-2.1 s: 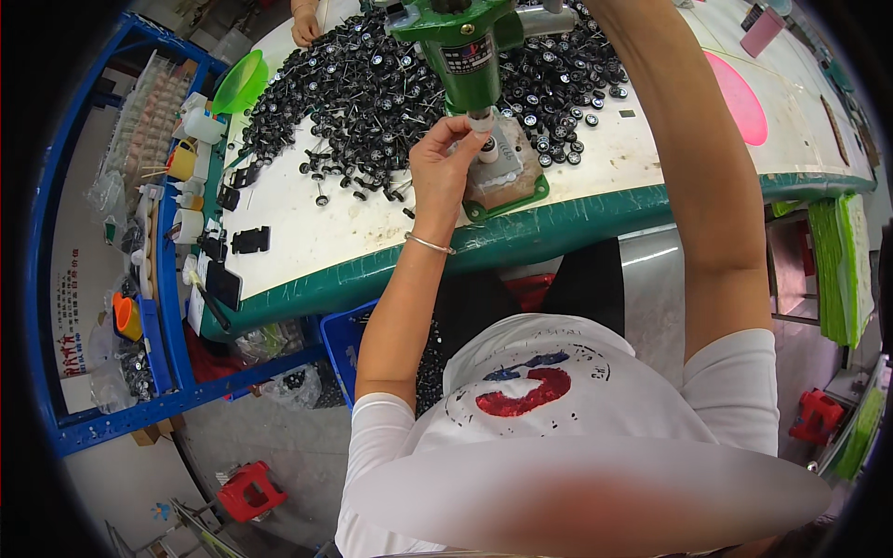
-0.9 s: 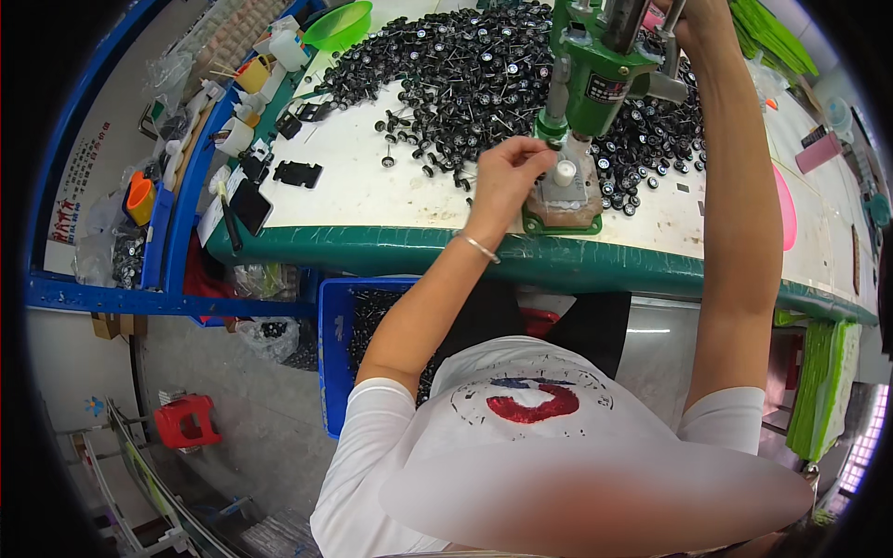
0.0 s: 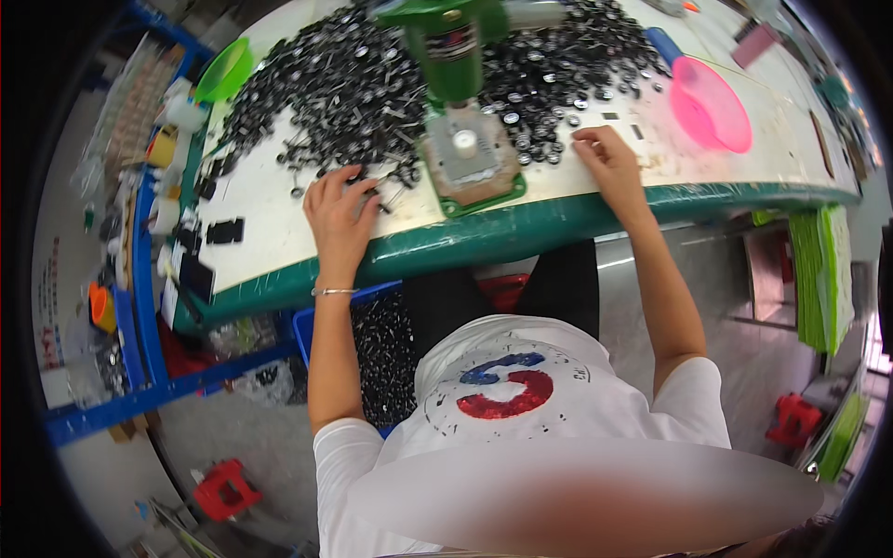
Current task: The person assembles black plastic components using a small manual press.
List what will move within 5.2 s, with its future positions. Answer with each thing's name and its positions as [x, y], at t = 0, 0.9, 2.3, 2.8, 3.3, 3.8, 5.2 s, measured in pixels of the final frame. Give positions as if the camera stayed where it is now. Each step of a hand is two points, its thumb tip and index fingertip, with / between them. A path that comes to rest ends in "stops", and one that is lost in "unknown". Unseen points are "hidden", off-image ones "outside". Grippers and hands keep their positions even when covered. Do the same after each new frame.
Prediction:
black wheel with axle: hidden [363, 167] [468, 127] [469, 127] [462, 133] [474, 128] hidden
left hand: [374, 200]/[372, 185] [354, 161]/[361, 157] [470, 131]/[471, 122] [470, 130]/[470, 125] [465, 135]/[465, 129] [474, 133]/[470, 126] [369, 255]/[367, 250]
right hand: [578, 146]/[578, 137] [477, 125]/[473, 122] unknown

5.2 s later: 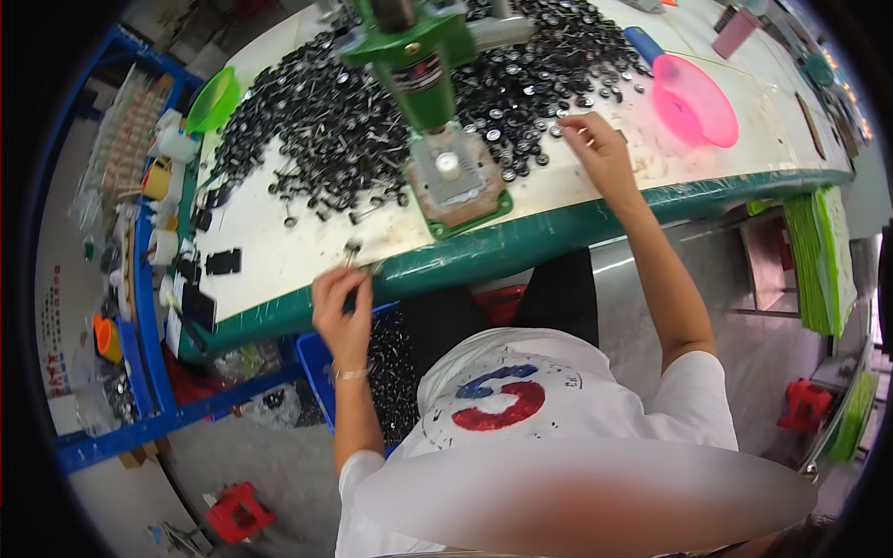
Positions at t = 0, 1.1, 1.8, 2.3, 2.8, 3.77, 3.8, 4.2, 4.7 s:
metal press lever: [501, 7] [501, 7] [501, 7] [501, 7] outside outside [521, 0] outside outside
black wheel with axle: hidden hidden [378, 193] [371, 203] [449, 145] [452, 148] [451, 149] [450, 153] [448, 146]
small black wheel: hidden [543, 124] [452, 158] stops
left hand: [363, 280]/[360, 275] [367, 228]/[359, 222] [373, 203]/[370, 186] [372, 214]/[369, 205] [454, 151]/[452, 141] [449, 151]/[449, 143] [450, 150]/[450, 143] [451, 154]/[449, 145] [443, 149]/[440, 139]
right hand: [566, 132]/[560, 123] [552, 134]/[544, 121] [464, 146]/[456, 140] [517, 149]/[502, 143] outside unknown

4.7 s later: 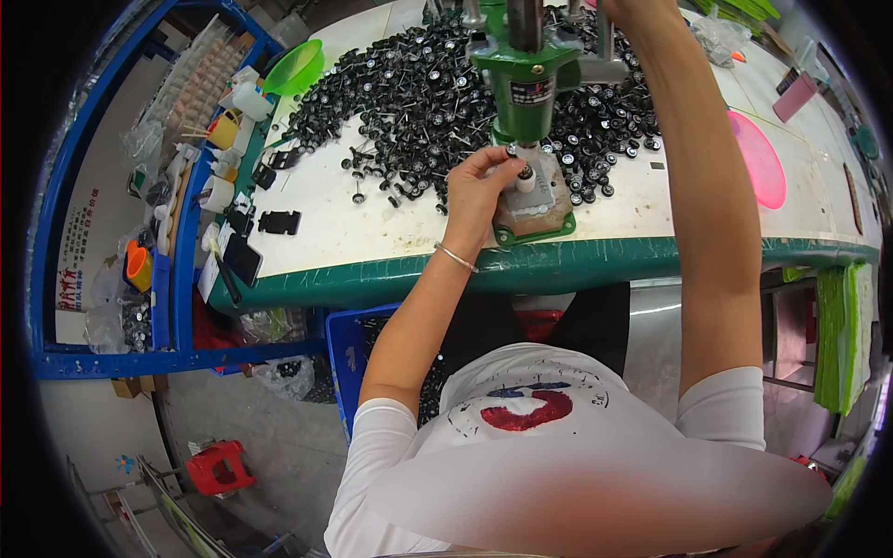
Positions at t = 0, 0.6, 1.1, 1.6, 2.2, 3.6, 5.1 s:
metal press lever: [606, 33] [602, 46] [601, 35] [601, 35] [601, 35] [612, 52] [614, 37]
black wheel with axle: [523, 160] [472, 209] hidden hidden hidden hidden hidden
black wheel with axle: hidden hidden [448, 208] [406, 180] [526, 162] [525, 163] [447, 204]
small black wheel: hidden hidden [610, 183] [528, 173] [527, 176] [527, 176] hidden
left hand: [518, 162]/[517, 153] [469, 218]/[465, 211] [445, 213]/[441, 207] [400, 184]/[401, 177] [522, 174]/[520, 164] [524, 168]/[526, 161] [443, 211]/[438, 209]
right hand: outside [624, 59]/[617, 60] [610, 193]/[612, 178] [531, 179]/[527, 161] [541, 174]/[541, 146] outside outside

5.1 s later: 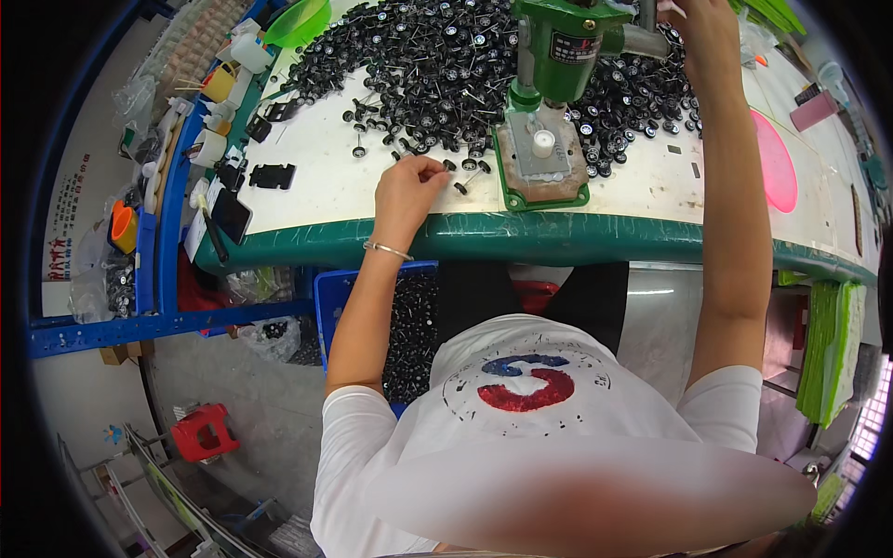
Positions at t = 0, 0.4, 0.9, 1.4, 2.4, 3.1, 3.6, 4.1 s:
metal press lever: [647, 14] [631, 18] [631, 18] [631, 18] [631, 18] [632, 22] [674, 39] hidden
black wheel with axle: hidden [448, 166] [426, 129] [455, 141] [534, 125] [536, 127] [528, 130] [538, 128]
small black wheel: hidden [614, 156] [586, 170] [593, 159] [541, 140] stops
left hand: [444, 173]/[438, 170] [460, 171]/[457, 161] [424, 128]/[425, 117] [457, 150]/[457, 138] [527, 136]/[526, 127] [536, 128]/[537, 117] [530, 136]/[530, 129] [531, 130]/[531, 122]
right hand: outside [620, 164]/[621, 157] [594, 168]/[599, 157] [596, 166]/[596, 152] [567, 123]/[566, 95] unknown

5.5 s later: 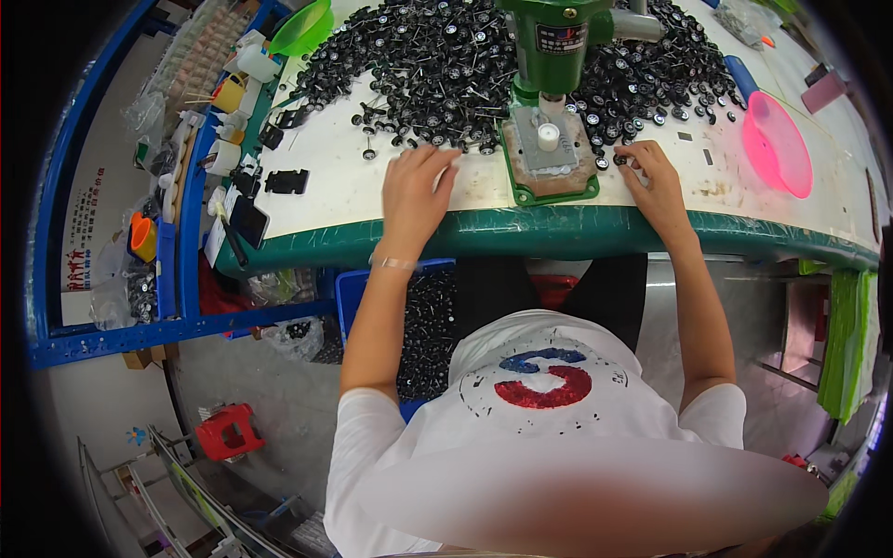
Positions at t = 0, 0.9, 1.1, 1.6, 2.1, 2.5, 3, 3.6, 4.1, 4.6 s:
metal press lever: [639, 6] [639, 6] [639, 6] [639, 6] [639, 15] [656, 17] [664, 18] [628, 3] hidden hidden
black wheel with axle: hidden [467, 180] [480, 153] [551, 119] [551, 122] [546, 124] [548, 124] [485, 155] hidden hidden
small black wheel: [621, 159] [550, 132] [548, 130] [551, 135] [551, 135] [551, 135] [551, 135] hidden hidden hidden
small black wheel: hidden hidden hidden hidden hidden hidden hidden hidden [603, 160] [588, 133]
left hand: [452, 173]/[453, 163] [466, 179]/[472, 166] [485, 164]/[484, 158] [554, 122]/[553, 119] [549, 122]/[548, 115] [547, 128]/[545, 122] [549, 126]/[549, 119] [498, 160]/[496, 155] [491, 151]/[486, 143] [466, 144]/[459, 133]
right hand: [622, 168]/[620, 151] [551, 143]/[546, 126] [552, 147]/[547, 124] [659, 43]/[648, 28] unknown

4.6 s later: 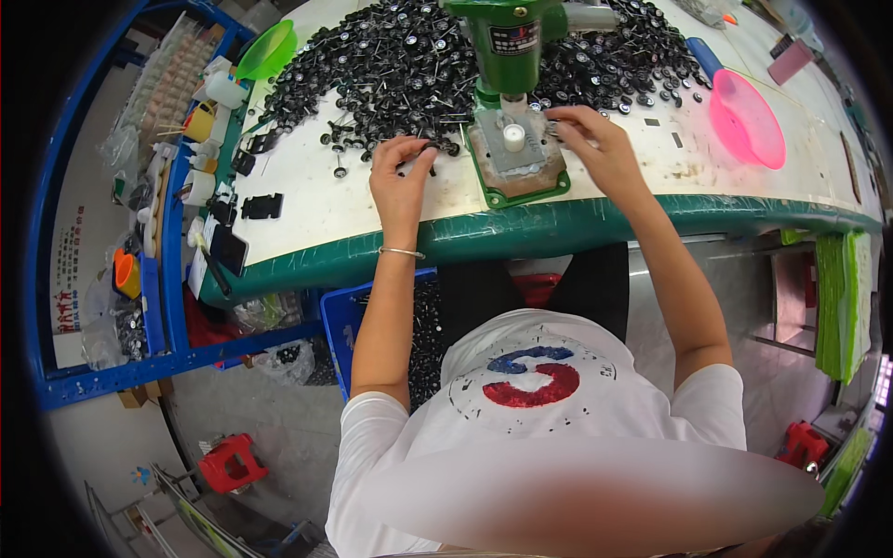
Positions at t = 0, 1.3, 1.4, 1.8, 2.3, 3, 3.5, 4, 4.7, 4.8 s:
metal press lever: hidden outside outside [595, 2] [601, 3] [615, 6] outside stops
black wheel with axle: [428, 146] [507, 120] [515, 116] [516, 120] [514, 122] [514, 125] [430, 146] hidden hidden hidden
small black wheel: [553, 130] [518, 134] [518, 134] [518, 134] [518, 134] [518, 134] hidden hidden hidden hidden
left hand: [433, 153]/[425, 143] [511, 131]/[514, 127] [515, 123]/[515, 116] [522, 123]/[524, 114] [517, 125]/[521, 116] [518, 128]/[521, 119] [435, 155]/[430, 151] [381, 256]/[372, 251] [442, 154]/[431, 149] [437, 153]/[427, 149]
right hand: [561, 128]/[552, 116] [617, 56]/[601, 49] outside unknown

